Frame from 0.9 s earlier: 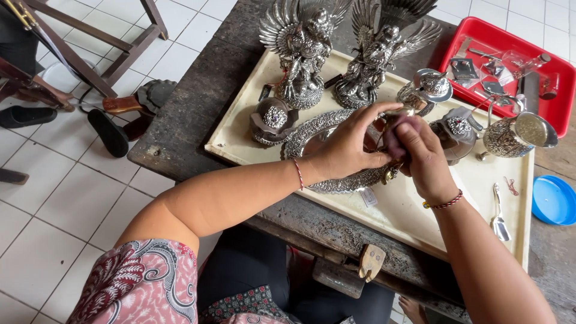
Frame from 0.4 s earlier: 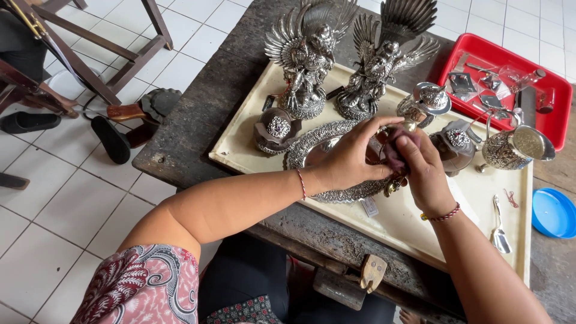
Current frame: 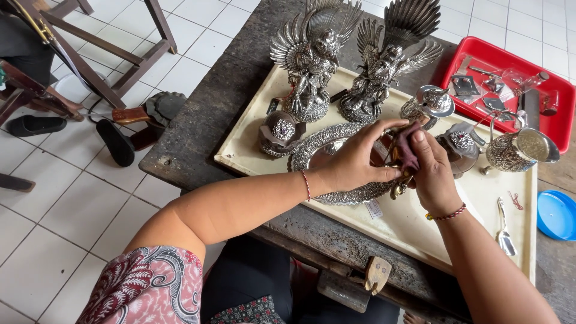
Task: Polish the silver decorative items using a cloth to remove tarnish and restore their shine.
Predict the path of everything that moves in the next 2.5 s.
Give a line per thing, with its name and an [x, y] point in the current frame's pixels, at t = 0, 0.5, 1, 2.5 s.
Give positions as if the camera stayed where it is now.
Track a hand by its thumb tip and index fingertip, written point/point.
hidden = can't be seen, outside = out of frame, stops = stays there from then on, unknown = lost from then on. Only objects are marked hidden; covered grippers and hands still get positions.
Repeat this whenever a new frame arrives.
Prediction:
left hand: [406, 173]/[408, 119] [408, 161]/[401, 106] [394, 144]/[399, 110] [410, 172]/[415, 128]
right hand: [416, 134]/[402, 143] [417, 133]/[410, 139] stops

